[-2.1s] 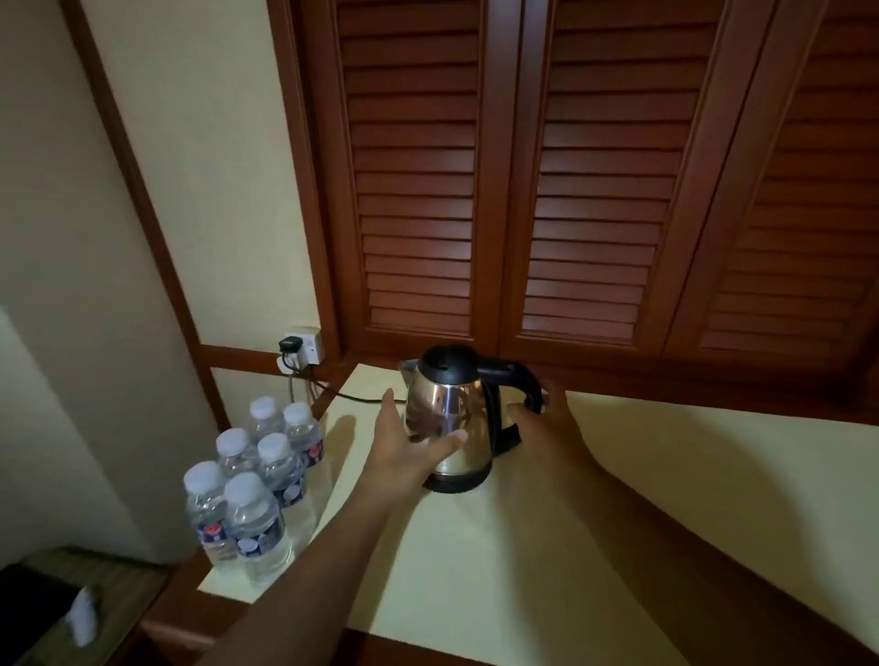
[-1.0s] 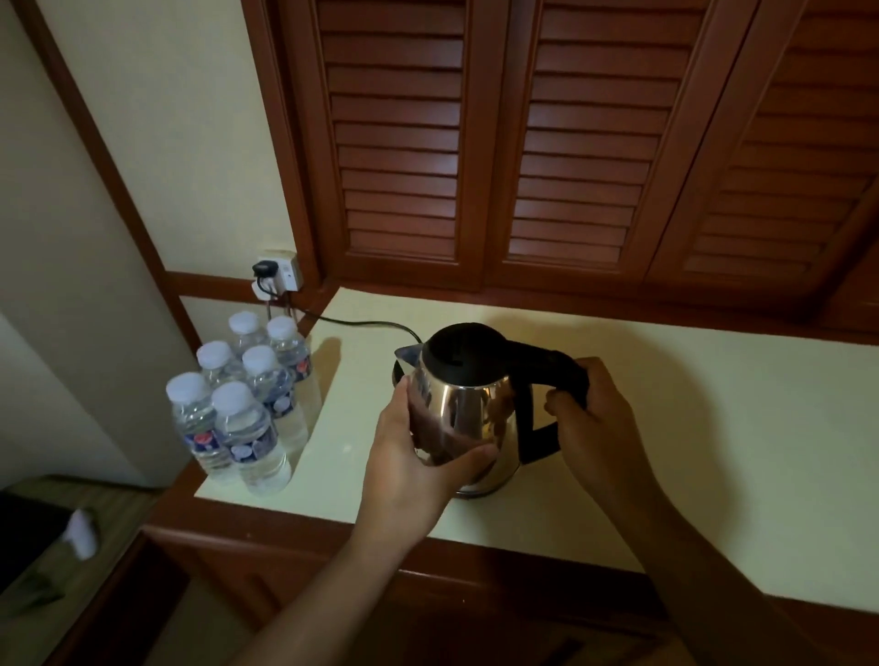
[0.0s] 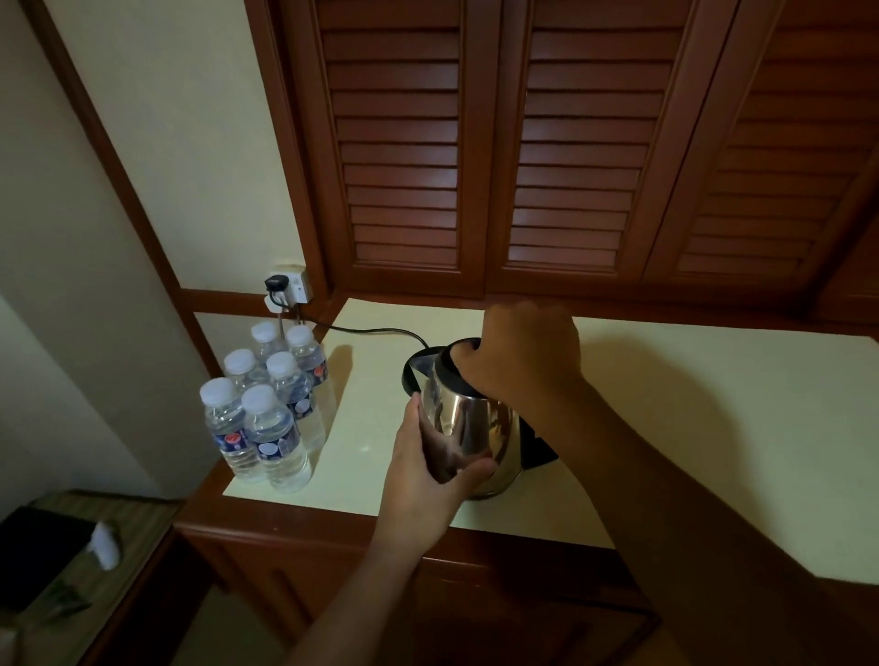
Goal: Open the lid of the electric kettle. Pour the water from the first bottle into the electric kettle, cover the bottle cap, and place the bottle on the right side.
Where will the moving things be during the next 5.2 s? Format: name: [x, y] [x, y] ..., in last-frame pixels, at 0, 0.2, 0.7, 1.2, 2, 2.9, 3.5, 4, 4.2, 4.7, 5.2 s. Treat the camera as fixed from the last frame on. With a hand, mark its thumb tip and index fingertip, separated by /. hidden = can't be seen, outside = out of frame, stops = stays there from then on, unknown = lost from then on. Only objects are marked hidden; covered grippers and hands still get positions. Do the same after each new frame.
small clear water bottle with blue label: [276, 441] [276, 441] [276, 441] [276, 441] [276, 441] [461, 471] [504, 497] [468, 486] [443, 485] [428, 459] [398, 359]
white bottle cap: [258, 398] [258, 398] [258, 398] [258, 398] [258, 398] [455, 413] [536, 450] hidden hidden hidden hidden
left hand: [497, 462]/[421, 384] [497, 465]/[423, 384] [482, 455]/[422, 392] [439, 452]/[430, 417] [214, 498]/[183, 464] [477, 529]/[458, 454] [505, 550]/[524, 484] [486, 538]/[488, 478] [467, 531]/[464, 474] [452, 500]/[445, 450] [414, 395]/[400, 347]
right hand: [461, 333]/[494, 349] [504, 309]/[514, 331] [590, 433]/[580, 416] [507, 484]/[518, 439] [218, 419]/[244, 385] [419, 424]/[443, 416] [573, 467]/[514, 432] [565, 497]/[565, 495] [565, 508]/[558, 509] [541, 503]/[590, 452] [537, 505]/[581, 451]

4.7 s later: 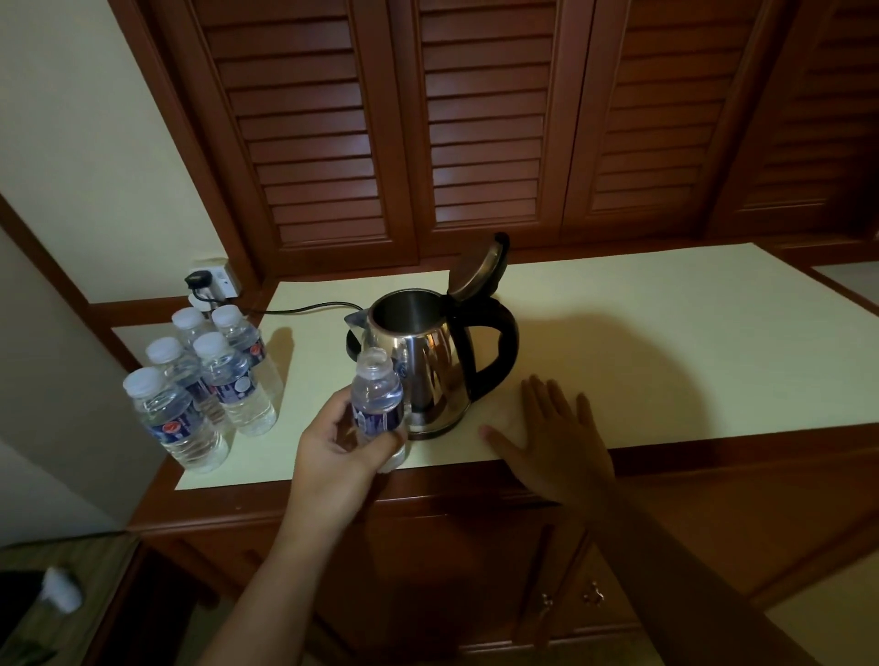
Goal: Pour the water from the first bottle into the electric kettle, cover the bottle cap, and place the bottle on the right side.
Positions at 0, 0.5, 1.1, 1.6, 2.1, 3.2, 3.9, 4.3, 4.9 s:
small clear water bottle with blue label: [379, 411] [333, 321] [331, 299] [350, 291] [357, 280] [335, 311] [396, 432] [402, 446] [419, 456]
white bottle cap: hidden hidden hidden hidden hidden [505, 417] [471, 396] [454, 404] [483, 390]
left hand: [403, 435]/[389, 392] [349, 345]/[328, 303] [320, 321]/[330, 274] [328, 316]/[344, 269] [330, 303]/[348, 254] [339, 335]/[315, 275] [400, 466]/[389, 407] [395, 482]/[398, 422] [386, 464]/[430, 446]
right hand: [488, 425]/[528, 376] [485, 428]/[520, 377] [485, 430]/[514, 379] [485, 431]/[513, 379] [491, 427]/[504, 382] [502, 426]/[501, 399] [461, 414]/[462, 377] [457, 423]/[444, 378] [489, 409]/[464, 353]

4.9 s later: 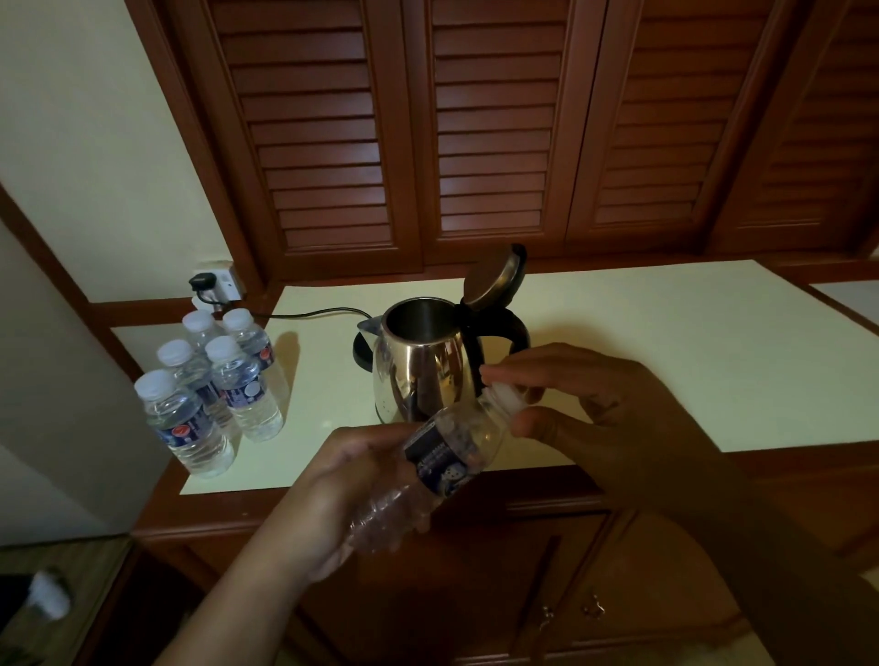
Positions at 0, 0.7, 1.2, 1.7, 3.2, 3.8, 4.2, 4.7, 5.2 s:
small clear water bottle with blue label: [433, 464] [465, 472] [493, 478] [576, 380] [805, 243] [770, 230] [777, 226] [808, 211] hidden
white bottle cap: [504, 400] [511, 377] [584, 350] [641, 329] [808, 215] [774, 204] [781, 201] [815, 186] hidden
right hand: [513, 419]/[488, 363] [527, 384]/[485, 331] [555, 348]/[608, 407] [635, 325]/[613, 326] [817, 287]/[809, 278] [796, 290]/[788, 282] [795, 287]/[788, 279] [786, 287]/[779, 266] [629, 340]/[601, 318]

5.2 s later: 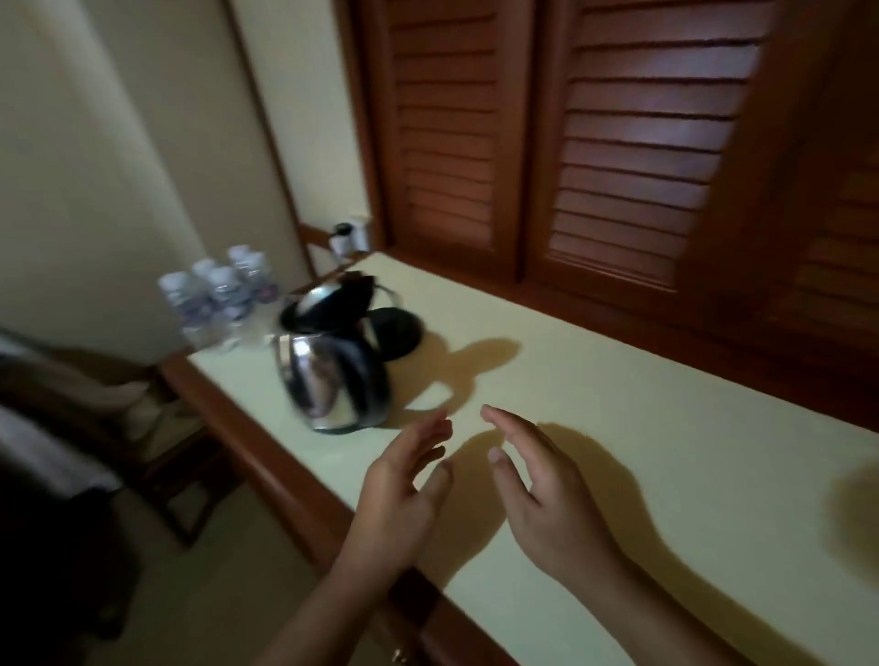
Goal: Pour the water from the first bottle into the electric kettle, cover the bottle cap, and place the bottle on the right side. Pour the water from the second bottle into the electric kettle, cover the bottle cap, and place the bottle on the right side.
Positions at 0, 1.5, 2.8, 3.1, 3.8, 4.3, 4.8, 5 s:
small clear water bottle with blue label: [191, 312] [195, 312] [253, 380] [251, 382] [249, 376] stops
white bottle cap: [173, 283] [185, 279] [201, 335] [194, 338] [194, 326] [271, 441] [312, 450] hidden
left hand: [439, 465]/[445, 412] [215, 328]/[189, 304] [247, 416]/[262, 387] [244, 413]/[264, 383] [245, 407]/[260, 378] [250, 412]/[261, 380] stops
right hand: [495, 452]/[485, 408] [224, 384]/[246, 366] [224, 345]/[225, 330] [240, 357]/[209, 339] [211, 330]/[209, 307] [290, 447]/[302, 441] [323, 453]/[340, 457] [329, 439]/[393, 446]

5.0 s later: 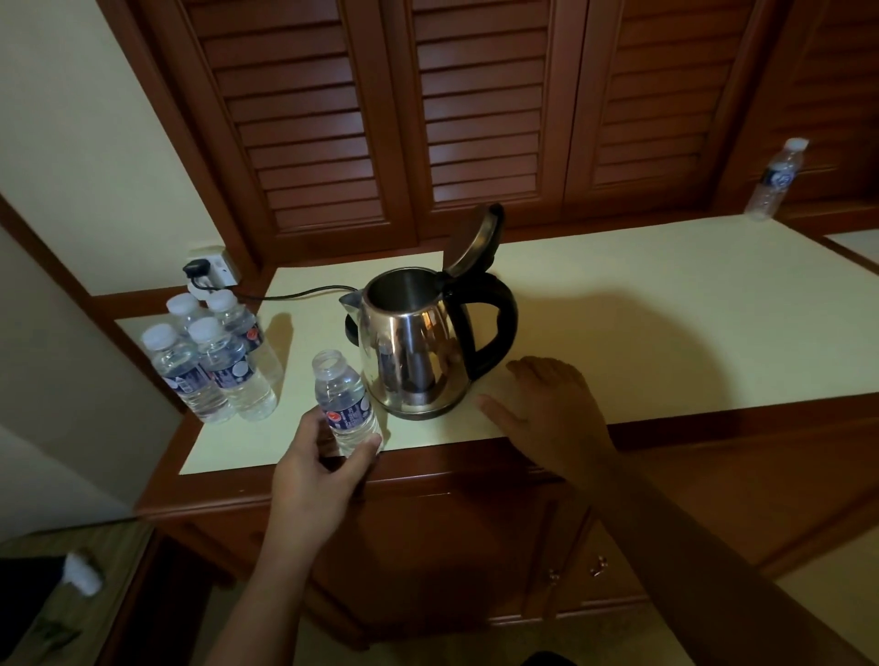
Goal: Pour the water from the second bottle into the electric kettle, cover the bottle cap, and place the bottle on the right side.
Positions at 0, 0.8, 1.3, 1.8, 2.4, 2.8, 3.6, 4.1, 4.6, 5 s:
small clear water bottle with blue label: [347, 408] [315, 317] [322, 278] [326, 263] [332, 247] [338, 235] [410, 433] [449, 405] [544, 350] [708, 267]
white bottle cap: hidden hidden hidden hidden hidden hidden [472, 377] [512, 343] [607, 288] [781, 200]
left hand: [376, 439]/[349, 409] [341, 343]/[314, 299] [316, 307]/[312, 248] [307, 292]/[327, 240] [303, 280]/[330, 228] [298, 267]/[335, 209] [429, 476]/[406, 414] [465, 458]/[471, 385] [542, 374]/[547, 375] [713, 282]/[710, 294]
right hand: [482, 396]/[513, 376] [470, 411]/[507, 352] [471, 410]/[507, 352] [473, 409]/[506, 353] [476, 406]/[503, 353] [489, 405]/[486, 380] [469, 403]/[462, 363] [522, 361]/[500, 319] [614, 299]/[585, 270] [788, 208]/[755, 180]

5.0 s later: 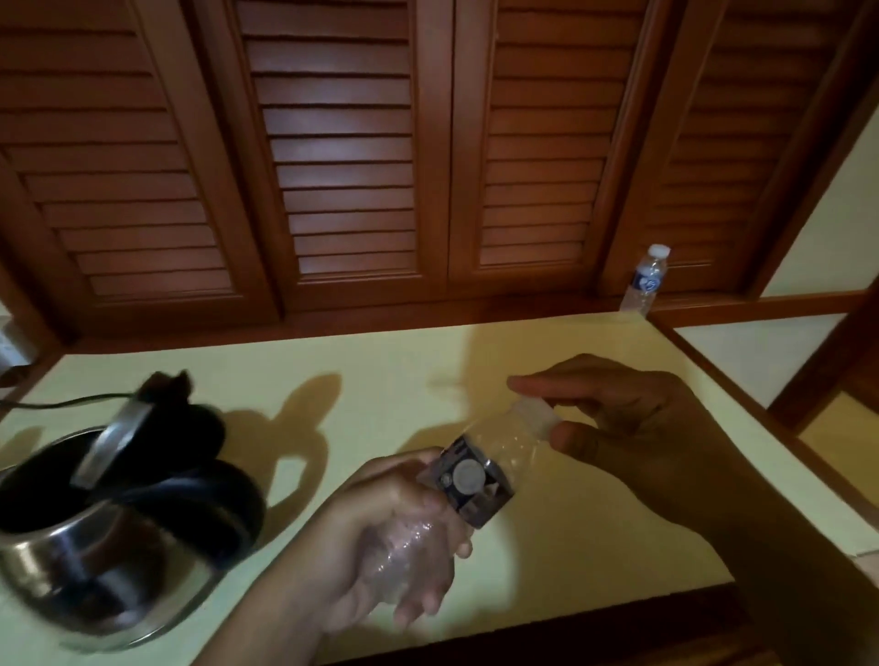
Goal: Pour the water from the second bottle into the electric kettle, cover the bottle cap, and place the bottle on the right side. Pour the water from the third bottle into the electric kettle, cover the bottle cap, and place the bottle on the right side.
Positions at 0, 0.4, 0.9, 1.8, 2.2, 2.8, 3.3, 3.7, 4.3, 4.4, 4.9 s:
small clear water bottle with blue label: [453, 497] [624, 435] [673, 375] [700, 346] [626, 301] [618, 286] [616, 282] [616, 282] hidden hidden hidden
white bottle cap: [536, 416] [707, 357] [721, 333] [737, 305] [630, 269] [622, 257] [622, 255] [622, 255] hidden hidden hidden
left hand: [445, 534]/[475, 516] [620, 413]/[694, 453] [681, 397]/[673, 380] [696, 388]/[694, 348] [640, 326]/[618, 309] [629, 308]/[610, 293] [617, 333]/[611, 312] [473, 419]/[474, 389] outside outside outside
right hand: [543, 431]/[511, 377] [693, 341]/[668, 362] [707, 302]/[697, 329] [760, 296]/[724, 297] [660, 355]/[658, 343] [654, 358]/[653, 353] [657, 356]/[645, 343] [510, 398]/[489, 374] outside outside outside

